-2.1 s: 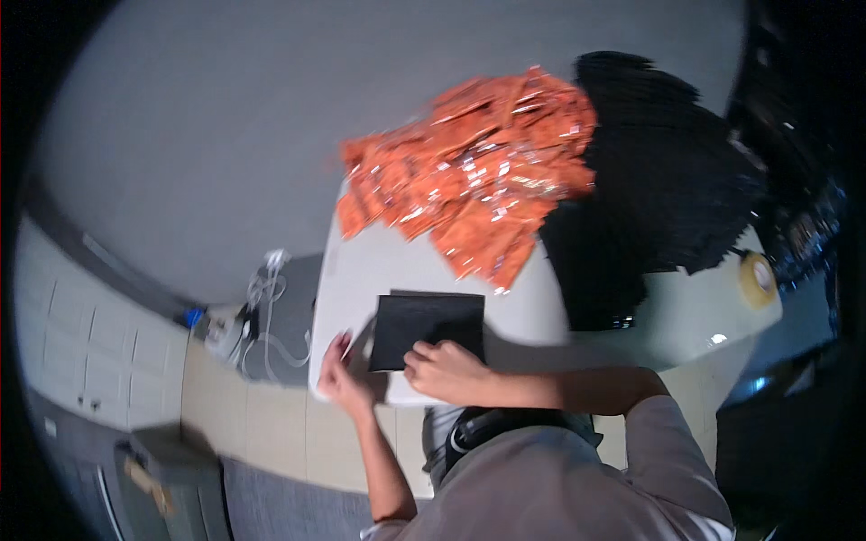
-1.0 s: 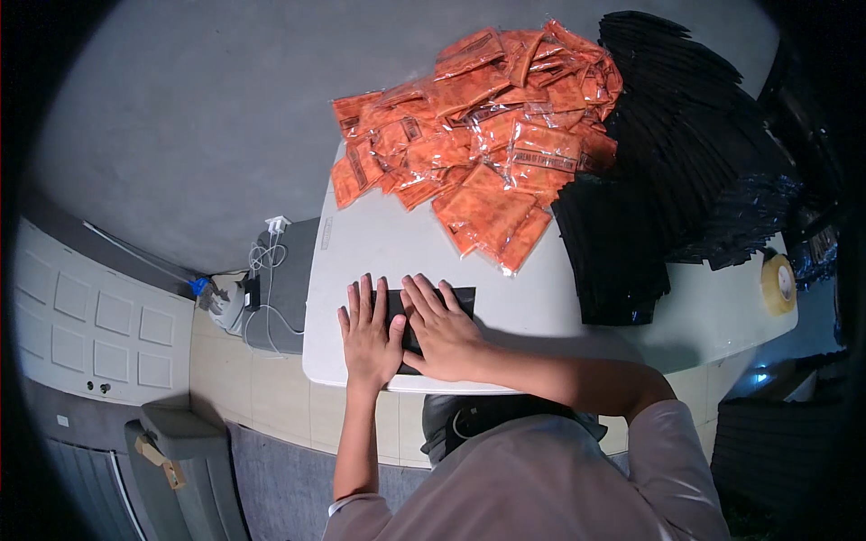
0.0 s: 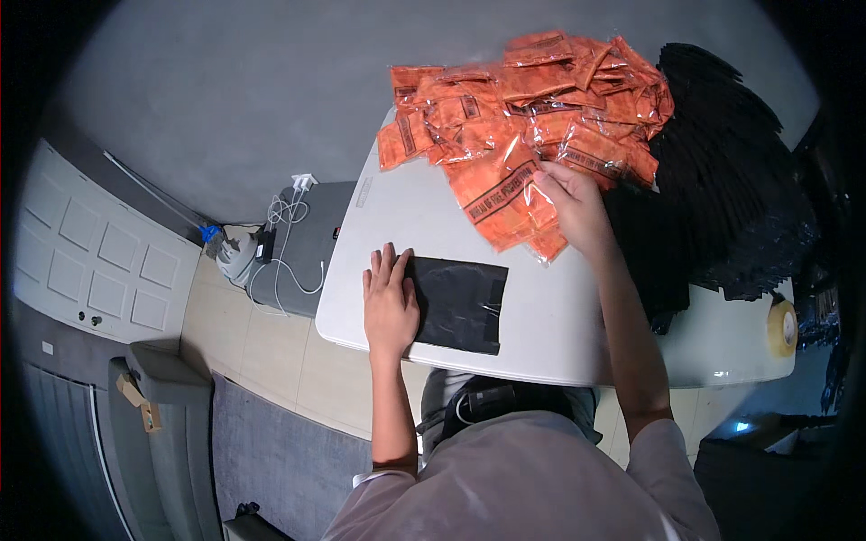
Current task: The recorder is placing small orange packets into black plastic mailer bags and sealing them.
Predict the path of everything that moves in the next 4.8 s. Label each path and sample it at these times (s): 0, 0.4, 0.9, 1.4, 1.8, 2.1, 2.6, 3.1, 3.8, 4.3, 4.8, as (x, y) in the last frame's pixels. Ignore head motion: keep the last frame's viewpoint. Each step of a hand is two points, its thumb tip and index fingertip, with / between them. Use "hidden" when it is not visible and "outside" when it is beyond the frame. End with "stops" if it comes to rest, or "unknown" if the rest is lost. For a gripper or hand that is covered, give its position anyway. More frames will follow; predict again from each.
black plastic mailer bag: (451, 304) (451, 304) (451, 304) (408, 296) (389, 290) stops
orange packet in clear wrap: (503, 197) (501, 245) (496, 246) (494, 250) (474, 287) (482, 298) (484, 324) (448, 273) (448, 271) (470, 234) (469, 234)
right hand: (529, 179)/(521, 176) (474, 230)/(483, 193) (473, 236)/(472, 206) (495, 245)/(492, 216) (499, 277)/(501, 264) (491, 286)/(491, 276) (487, 300)/(489, 287) (481, 315)/(461, 241) (473, 281)/(467, 243) (484, 255)/(485, 223) (486, 252)/(487, 217)

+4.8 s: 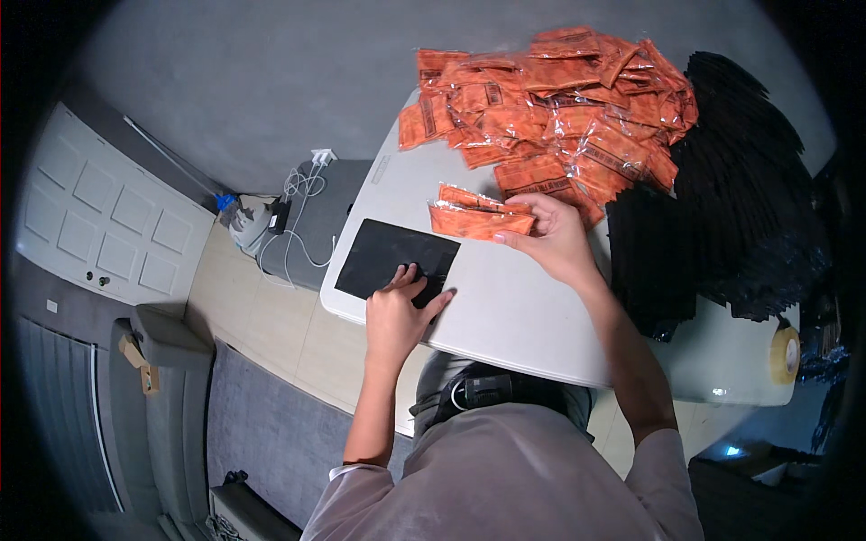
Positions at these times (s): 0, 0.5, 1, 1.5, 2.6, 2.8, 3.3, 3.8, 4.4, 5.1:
black plastic mailer bag: (396, 264) (394, 266) (390, 262) (373, 263) (389, 253) (390, 250) (419, 232) (451, 233) (447, 249) (454, 247)
orange packet in clear wrap: (482, 216) (477, 224) (484, 255) (473, 249) (466, 263) (457, 264) (463, 262) (470, 263) (482, 259) hidden
left hand: (441, 293)/(422, 282) (434, 291)/(426, 286) (422, 281)/(417, 276) (416, 277)/(413, 265) (434, 252)/(411, 245) (423, 251)/(409, 246) (419, 240)/(411, 236) (442, 229)/(434, 224) (464, 259)/(456, 251) (489, 262)/(485, 253)
right hand: (497, 238)/(502, 203) (495, 242)/(499, 209) (506, 263)/(499, 235) (492, 262)/(491, 239) (469, 276)/(474, 245) (465, 279)/(468, 247) (461, 276)/(467, 241) (465, 276)/(472, 243) (482, 293)/(488, 223) (481, 251)/(484, 264)

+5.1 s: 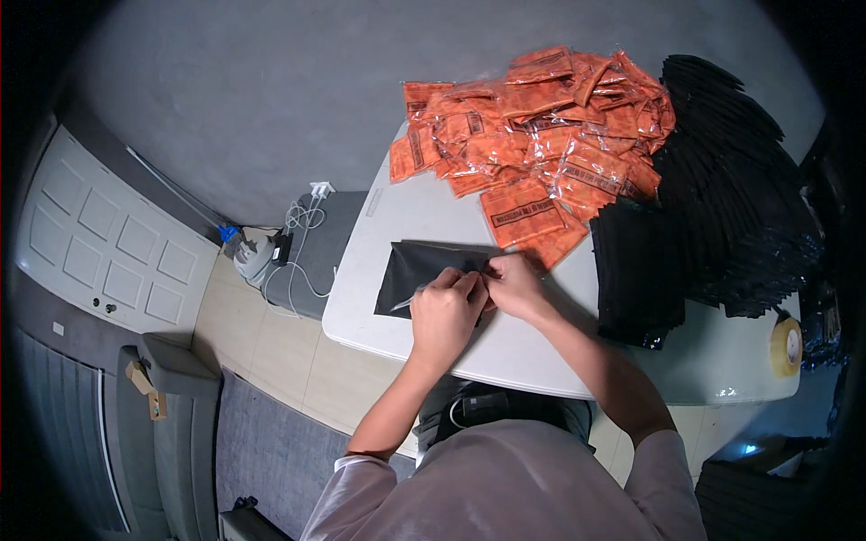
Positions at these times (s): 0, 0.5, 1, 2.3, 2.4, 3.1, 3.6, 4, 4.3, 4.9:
black plastic mailer bag: (433, 275) (443, 284) (441, 290) (425, 258) (423, 258) (450, 285) (464, 285) stops
left hand: (478, 285)/(474, 277) (453, 270)/(452, 256) (462, 291)/(453, 253) (382, 232)/(374, 235) (379, 231)/(370, 234) (431, 266)/(433, 254) (490, 287)/(499, 261) (489, 286)/(499, 257) (482, 278)/(486, 237) (438, 250)/(429, 235)
right hand: (473, 275)/(476, 288) (486, 269)/(492, 287) (490, 277)/(501, 281) (445, 239)/(445, 228) (444, 239)/(443, 228) (456, 277)/(460, 253) (452, 306)/(454, 258) (448, 303)/(447, 256) (452, 308)/(453, 258) (453, 228)/(455, 209)

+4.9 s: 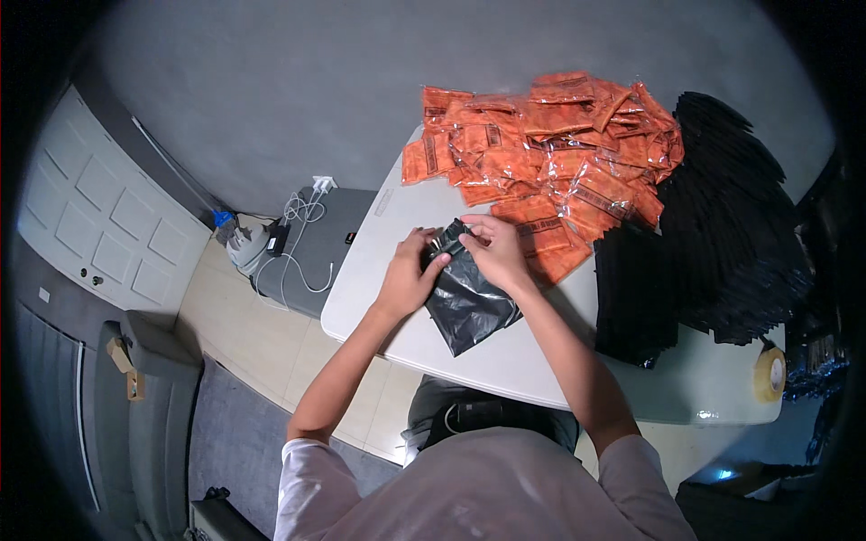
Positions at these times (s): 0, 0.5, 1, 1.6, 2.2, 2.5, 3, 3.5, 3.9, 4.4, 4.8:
black plastic mailer bag: (468, 292) (458, 267) (449, 265) (431, 214) (473, 302) (473, 304) (471, 302) (473, 304) (472, 307) (475, 289) (459, 275)
left hand: (443, 257)/(435, 241) (430, 267)/(411, 251) (427, 253)/(399, 246) (380, 216)/(377, 203) (484, 392)/(509, 378) (483, 328)/(501, 307) (497, 310)/(494, 262) (496, 310)/(493, 260) (468, 307)/(445, 267) (449, 284)/(438, 269) (414, 273)/(403, 275)
right hand: (459, 236)/(462, 217) (476, 221)/(474, 214) (483, 213)/(476, 207) (462, 186)/(465, 182) (434, 291)/(448, 254) (438, 297)/(453, 255) (461, 327)/(470, 276) (463, 326)/(478, 273) (502, 307)/(517, 261) (507, 275)/(506, 274) (498, 267)/(502, 266)

